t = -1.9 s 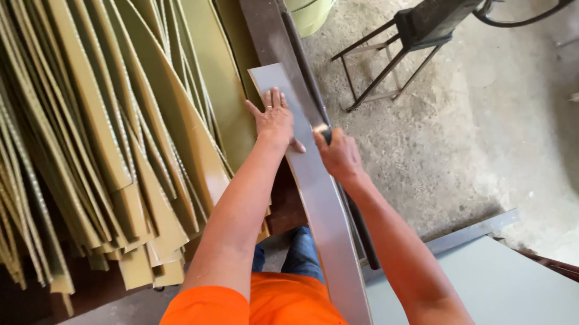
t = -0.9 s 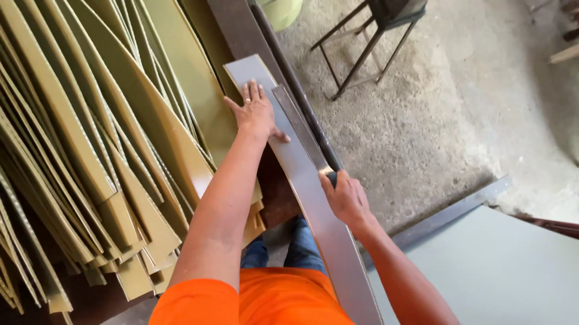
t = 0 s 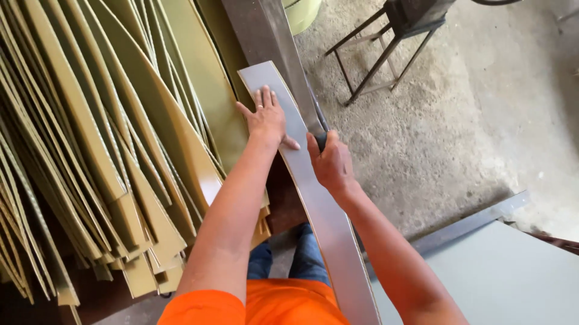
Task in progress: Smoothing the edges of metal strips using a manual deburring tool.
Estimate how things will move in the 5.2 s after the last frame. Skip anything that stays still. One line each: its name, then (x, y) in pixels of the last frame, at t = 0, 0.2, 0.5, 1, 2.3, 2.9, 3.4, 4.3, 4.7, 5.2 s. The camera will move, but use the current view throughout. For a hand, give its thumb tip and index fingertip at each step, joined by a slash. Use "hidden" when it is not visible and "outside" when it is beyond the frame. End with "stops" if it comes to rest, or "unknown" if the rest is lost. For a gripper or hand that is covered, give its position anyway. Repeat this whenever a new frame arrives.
flat steel hand tool with blue grip: (303, 90) (303, 101) (317, 141) (374, 162) (440, 212) (384, 223) (375, 217) (286, 191) (293, 197) (304, 207)
curved yellow and grey metal strip: (321, 206) (321, 204) (319, 201) (311, 185) (326, 145) (301, 181) (291, 181) (228, 195) (272, 155) (307, 155)
left hand: (292, 151)/(268, 87) (292, 153)/(267, 87) (289, 149)/(264, 85) (309, 180)/(280, 112) (335, 174)/(338, 176) (360, 213)/(353, 228) (297, 191)/(328, 187) (237, 256)/(245, 258) (298, 228)/(300, 229) (356, 208)/(324, 205)
right hand: (308, 136)/(324, 144) (316, 147)/(333, 153) (333, 182)/(345, 186) (369, 219)/(381, 233) (414, 258)/(421, 267) (376, 272)/(379, 261) (356, 265)/(362, 261) (291, 211)/(306, 209) (306, 190)/(302, 199) (382, 186)/(396, 182)

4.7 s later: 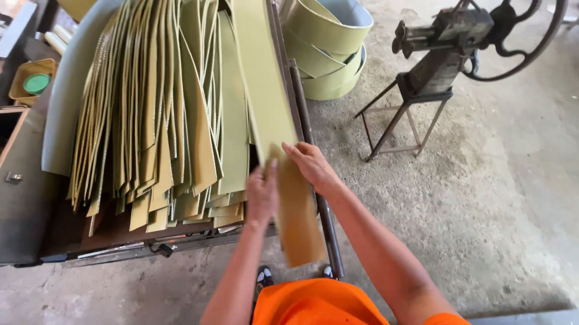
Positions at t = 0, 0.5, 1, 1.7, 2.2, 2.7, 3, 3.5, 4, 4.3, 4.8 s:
curved yellow and grey metal strip: (269, 108) (302, 131) (326, 203) (307, 183) (246, 192) (291, 136) (315, 136) (378, 190) (362, 164) (343, 155) (332, 148)
left hand: (274, 162)/(279, 173) (309, 142)/(288, 135) (333, 186)/(315, 198) (332, 137)/(314, 153) (326, 193)/(298, 190) (309, 164)/(298, 165) (307, 223)/(294, 225) (255, 237)/(244, 242) (221, 309)/(215, 318) (221, 316)/outside (256, 255)/(245, 260)
right hand: (289, 143)/(288, 158) (357, 169)/(373, 173) (407, 119)/(415, 112) (391, 171)/(398, 156) (398, 217)/(394, 215) (401, 201)/(400, 205) (382, 187)/(381, 195) (399, 213)/(403, 214) (383, 189)/(385, 192) (371, 198)/(375, 205) (371, 239)/(372, 244)

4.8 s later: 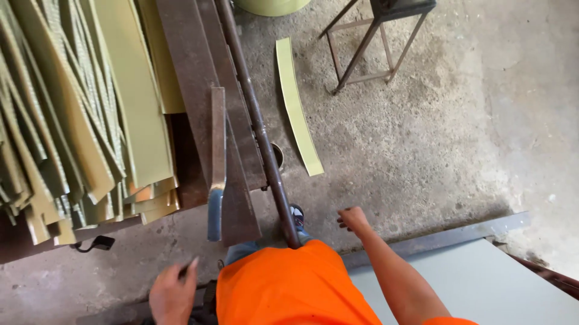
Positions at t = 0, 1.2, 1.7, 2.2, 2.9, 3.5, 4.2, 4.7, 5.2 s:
flat steel hand tool with blue grip: (217, 162) (217, 162) (217, 162) (217, 162) (217, 162) (217, 162) (217, 162) (224, 162) (297, 207)
curved yellow and grey metal strip: (157, 45) (157, 45) (157, 45) (157, 45) (157, 45) outside (163, 65) (178, 76) (195, 83)
left hand: (195, 263)/(184, 268) (143, 274)/(136, 277) (37, 167)/(22, 174) (39, 157)/(35, 163) (155, 147)/(154, 134) (152, 151)/(153, 143) (174, 156)/(175, 175) (188, 162)/(188, 168) (228, 163)/(202, 146)
right hand: (337, 210)/(338, 214) (152, 117)/(170, 130) (171, 124)/(185, 116) (196, 161)/(209, 159) (210, 128)/(216, 125) (182, 91)/(189, 90) (216, 244)/(219, 238) (238, 195)/(234, 197) (311, 250)/(317, 255)

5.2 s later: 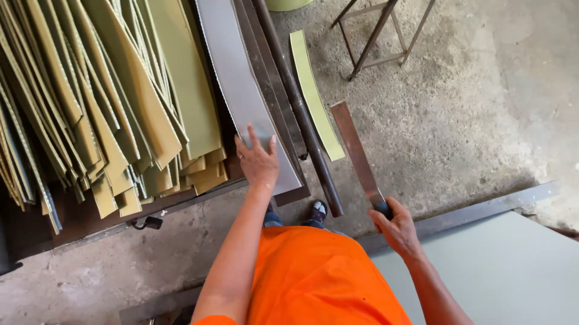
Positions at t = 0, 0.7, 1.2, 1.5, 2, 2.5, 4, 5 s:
flat steel hand tool with blue grip: (362, 167) (342, 182) (352, 189) (346, 197) (367, 185) (336, 180) (324, 158) (365, 110)
curved yellow and grey metal strip: (231, 63) (250, 57) (255, 63) (251, 59) (253, 64) (251, 62) (251, 55) (250, 54)
left hand: (275, 139)/(246, 126) (281, 115)/(264, 99) (282, 115)/(267, 99) (285, 114)/(267, 99) (285, 115)/(267, 102) (284, 116)/(267, 101) (290, 129)/(275, 112) (286, 114)/(278, 96)
right hand: (372, 212)/(376, 217) (360, 206)/(353, 217) (366, 208)/(362, 225) (367, 222)/(366, 242) (376, 225)/(369, 241) (348, 208)/(350, 223) (338, 180)/(340, 190) (365, 159)/(364, 177)

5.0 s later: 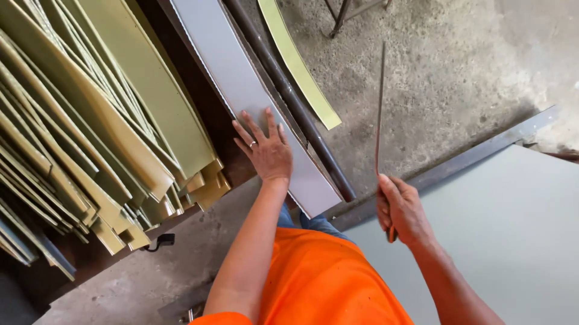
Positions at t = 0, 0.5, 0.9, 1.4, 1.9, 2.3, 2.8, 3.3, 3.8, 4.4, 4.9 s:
flat steel hand tool with blue grip: (378, 144) (321, 170) (324, 162) (352, 159) (326, 146) (338, 118) (349, 164) (386, 159) (322, 192) (314, 173) (333, 161)
curved yellow and grey metal strip: (226, 63) (230, 60) (233, 67) (239, 76) (234, 78) (230, 77) (237, 87) (233, 89) (234, 83) (238, 94) (247, 108)
left hand: (280, 126)/(268, 106) (278, 128)/(270, 105) (281, 131)/(273, 108) (268, 107)/(259, 90) (264, 106)/(254, 83) (265, 108)/(256, 87) (279, 127)/(264, 106) (273, 127)/(263, 103) (272, 127)/(263, 103) (272, 130)/(264, 107) (260, 110)/(250, 88)
right hand: (378, 179)/(378, 196) (341, 185)/(347, 198) (341, 180)/(348, 193) (364, 181)/(366, 187) (335, 165)/(338, 183) (339, 143)/(340, 165) (355, 192)/(365, 192) (389, 193)/(381, 207) (335, 214)/(341, 224) (324, 192)/(332, 209) (339, 183)/(342, 199)

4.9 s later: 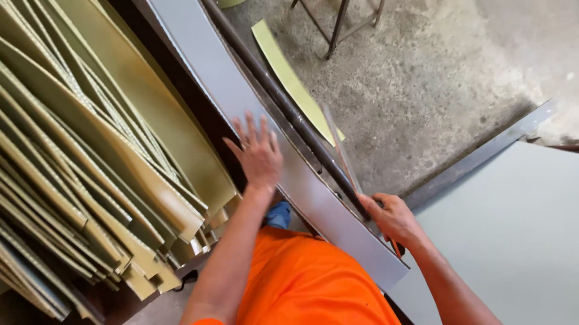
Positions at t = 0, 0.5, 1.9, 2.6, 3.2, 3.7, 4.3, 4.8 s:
flat steel hand tool with blue grip: (351, 176) (336, 184) (338, 120) (322, 155) (305, 167) (315, 135) (292, 154) (305, 142)
curved yellow and grey metal strip: (262, 135) (266, 152) (278, 157) (284, 171) (293, 178) (295, 181) stops
left hand: (275, 136)/(263, 117) (273, 131)/(261, 111) (258, 116)/(246, 97) (240, 105)/(227, 87) (250, 112)/(239, 92) (252, 112)/(240, 92) (253, 114)/(245, 96) (235, 87)/(223, 65)
right hand: (360, 197)/(365, 211) (347, 200)/(353, 216) (342, 149)/(342, 167) (329, 173)/(338, 193) (317, 187)/(330, 201) (320, 152)/(326, 170) (308, 167)/(318, 181) (311, 152)/(318, 170)

